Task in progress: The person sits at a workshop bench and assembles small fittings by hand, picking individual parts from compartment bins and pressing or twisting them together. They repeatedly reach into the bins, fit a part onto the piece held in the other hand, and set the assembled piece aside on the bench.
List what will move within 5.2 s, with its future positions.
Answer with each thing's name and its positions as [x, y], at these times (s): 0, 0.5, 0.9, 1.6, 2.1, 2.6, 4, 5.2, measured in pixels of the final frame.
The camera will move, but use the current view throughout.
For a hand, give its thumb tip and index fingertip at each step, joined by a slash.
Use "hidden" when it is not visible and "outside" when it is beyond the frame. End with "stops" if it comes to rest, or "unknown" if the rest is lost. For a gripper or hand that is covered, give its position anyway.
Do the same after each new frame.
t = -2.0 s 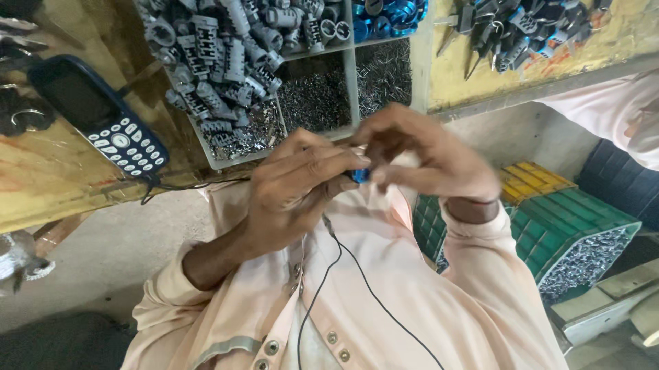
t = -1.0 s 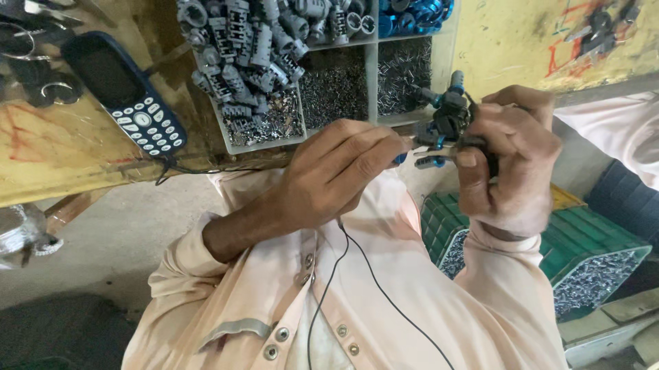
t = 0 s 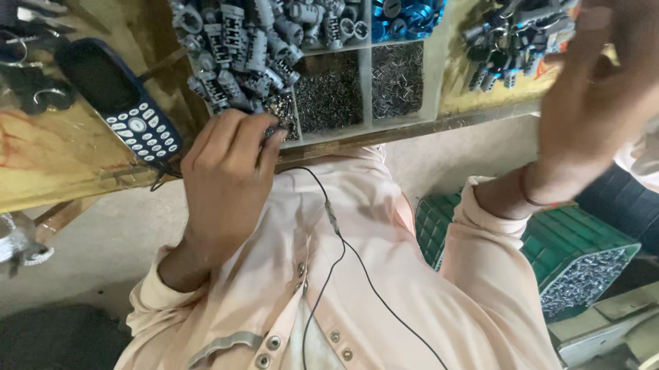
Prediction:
grey lock cylinder: hidden hidden hidden hidden hidden hidden [345, 27] [333, 102]
tiny metal shutter piece: hidden hidden [302, 148] [347, 120] [338, 139] [350, 141] [349, 153] [342, 150]
left hand: [284, 133]/[272, 125] [270, 142]/[265, 135] [300, 146]/[293, 137] [336, 136]/[342, 115] [330, 141]/[331, 129] [342, 144]/[343, 133] [337, 157]/[341, 152] [332, 153]/[336, 145]
right hand: [581, 44]/[560, 22] [338, 124]/[342, 112] [332, 119]/[340, 107] [354, 123]/[349, 123] [373, 107]/[381, 96] [410, 94]/[414, 90] [348, 52]/[355, 15] [337, 121]/[347, 95]

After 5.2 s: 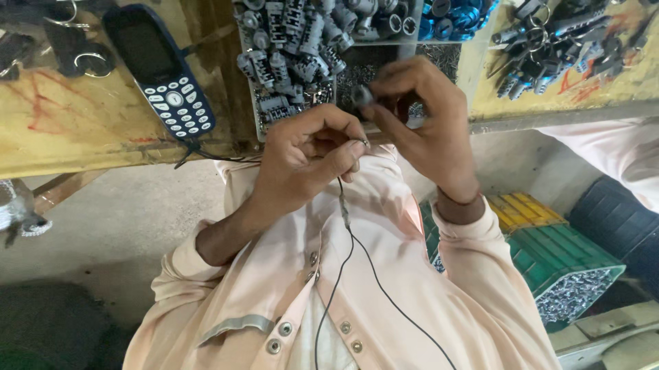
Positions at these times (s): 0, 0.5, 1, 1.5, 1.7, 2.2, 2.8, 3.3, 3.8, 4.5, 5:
bunch of black keys with lock cylinders: [541, 49] [541, 49] [541, 49] [541, 49] [541, 49] [541, 49] [541, 49] [541, 49] [541, 49] [541, 49] [518, 57]
grey lock cylinder: [361, 97] [381, 133] [376, 139] [375, 145] [378, 140] [376, 122] [379, 101] [369, 120] [379, 133] [370, 143] [370, 137]
blue metal cap: hidden hidden hidden hidden hidden [428, 87] [411, 109] [397, 125] [390, 144] [374, 146] [377, 140]
left hand: [356, 147]/[360, 140] [373, 148]/[362, 147] [370, 145]/[359, 145] [376, 152]/[378, 135] [374, 149]/[377, 133] [370, 130]/[374, 109] [371, 116]/[385, 95] [362, 126]/[365, 106] [377, 146]/[361, 145] [369, 152]/[384, 125] [372, 141]/[381, 124]
right hand: [363, 116]/[377, 91] [390, 130]/[383, 121] [400, 137]/[388, 130] [419, 96]/[424, 79] outside/[467, 5] [429, 105]/[436, 73] [404, 121]/[404, 103] [399, 138]/[404, 114] [402, 143]/[396, 135] [377, 145]/[390, 111] [550, 29]/[572, 7]

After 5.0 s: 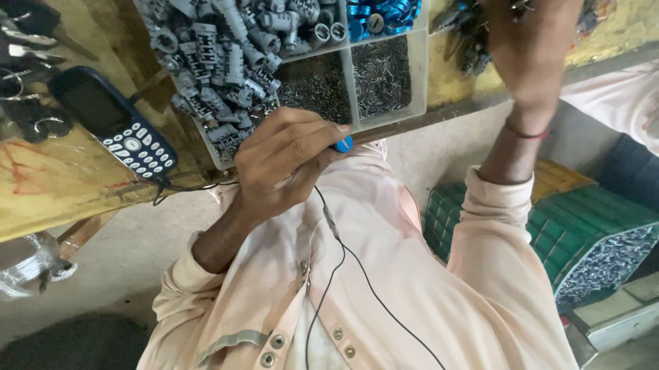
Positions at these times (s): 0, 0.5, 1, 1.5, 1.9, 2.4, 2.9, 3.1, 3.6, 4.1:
bunch of black keys with lock cylinders: [482, 31] [465, 104] [442, 107] [493, 31] stops
grey lock cylinder: [337, 143] [393, 155] [401, 157] hidden hidden hidden hidden hidden hidden hidden
blue metal cap: [344, 144] [399, 156] hidden hidden hidden hidden hidden hidden hidden hidden
tiny metal shutter piece: hidden hidden hidden hidden hidden [300, 142] [337, 139] stops
left hand: [341, 145]/[342, 129] [380, 156]/[397, 134] [376, 168]/[398, 141] [275, 145]/[271, 130] [265, 146]/[259, 140] [291, 143]/[294, 129] [324, 143]/[327, 127] [317, 142]/[320, 125] [326, 138]/[324, 128] [329, 140]/[329, 130]
right hand: outside [467, 140]/[472, 115] [436, 151]/[428, 99] [534, 27]/[535, 3] [329, 125]/[327, 110] [335, 129]/[337, 121] [347, 136]/[343, 134] [350, 138]/[347, 131] [371, 102]/[381, 93] [400, 82]/[393, 79]

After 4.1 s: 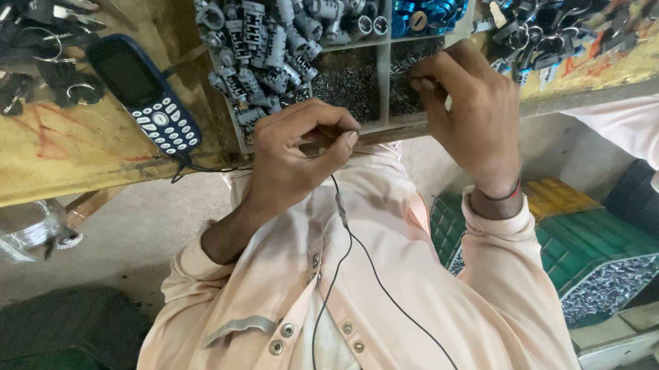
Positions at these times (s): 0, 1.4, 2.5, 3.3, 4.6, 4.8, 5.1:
grey lock cylinder: [364, 25] [364, 25] [365, 125] [364, 140] [356, 142] [363, 128] [365, 153]
tiny metal shutter piece: [357, 133] [364, 138] [361, 152] [363, 146] [357, 140] hidden hidden
left hand: [351, 135]/[352, 125] [353, 142]/[354, 133] [351, 151]/[356, 146] [357, 150]/[347, 151] [353, 142]/[344, 144] [365, 153]/[357, 128] [366, 157]/[366, 144]
right hand: [427, 84]/[422, 80] [369, 143]/[383, 135] [371, 132]/[371, 106] [371, 131]/[370, 129] [376, 128]/[376, 129] [366, 134]/[377, 125] [432, 34]/[435, 27]

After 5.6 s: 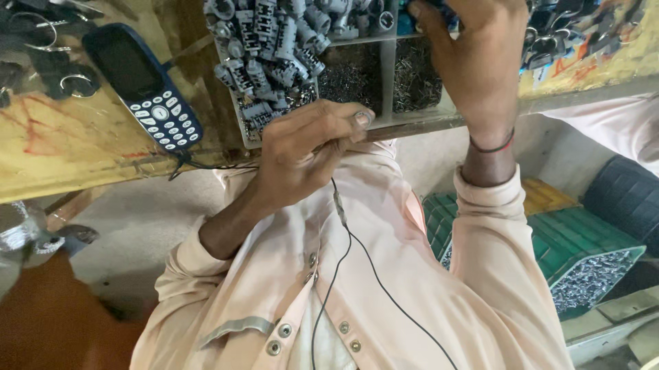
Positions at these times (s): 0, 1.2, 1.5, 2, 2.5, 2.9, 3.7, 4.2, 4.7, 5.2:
bunch of black keys with lock cylinders: [551, 33] [551, 33] [528, 33] [518, 105] [516, 116] [464, 122] [528, 43] stops
grey lock cylinder: [362, 119] [364, 157] [353, 130] [407, 153] [406, 158] [424, 156] hidden hidden hidden hidden
blue metal cap: hidden [368, 160] [360, 130] [414, 153] [413, 159] [441, 155] hidden hidden hidden hidden
left hand: [355, 132]/[355, 129] [363, 162]/[373, 136] [360, 138]/[364, 116] [402, 158]/[420, 133] [392, 166]/[414, 141] [425, 178]/[427, 107] [287, 135]/[285, 120] [290, 132]/[284, 131] [349, 128]/[348, 112] [350, 133]/[356, 109]
right hand: [430, 12]/[440, 1] [368, 156]/[376, 123] [504, 70]/[512, 59] [491, 153]/[494, 136] [449, 153]/[473, 134] [474, 137]/[500, 106] [346, 109]/[348, 94] [349, 110]/[352, 97] [377, 128]/[370, 124] [370, 127]/[375, 117]

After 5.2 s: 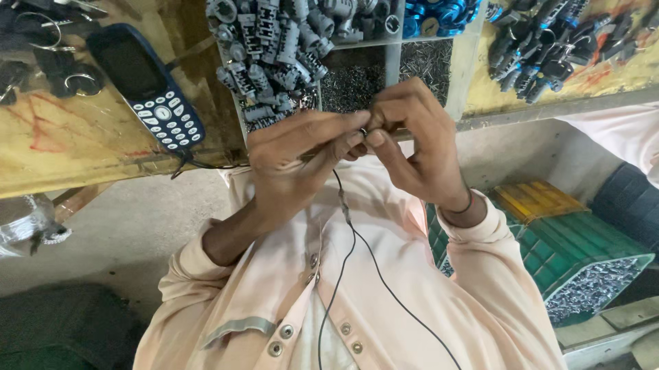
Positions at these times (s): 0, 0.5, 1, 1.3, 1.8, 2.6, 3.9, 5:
grey lock cylinder: [392, 24] [392, 24] [392, 24] [392, 24] [392, 24] [392, 24] [380, 28] [380, 121]
tiny metal shutter piece: [364, 132] [363, 134] [372, 138] [371, 133] [413, 132] [442, 118] [391, 141] [375, 131]
left hand: [353, 135]/[359, 111] [356, 138]/[357, 126] [362, 139]/[365, 129] [359, 137]/[365, 128] [401, 130]/[404, 119] [435, 125]/[439, 118] [382, 145]/[385, 136] [369, 138]/[362, 137]
right hand: [373, 130]/[378, 119] [416, 99]/[421, 90] [397, 129]/[409, 119] [380, 141]/[390, 128] [416, 133]/[413, 131] [443, 122]/[457, 114] [395, 39]/[400, 31] [395, 124]/[385, 110]

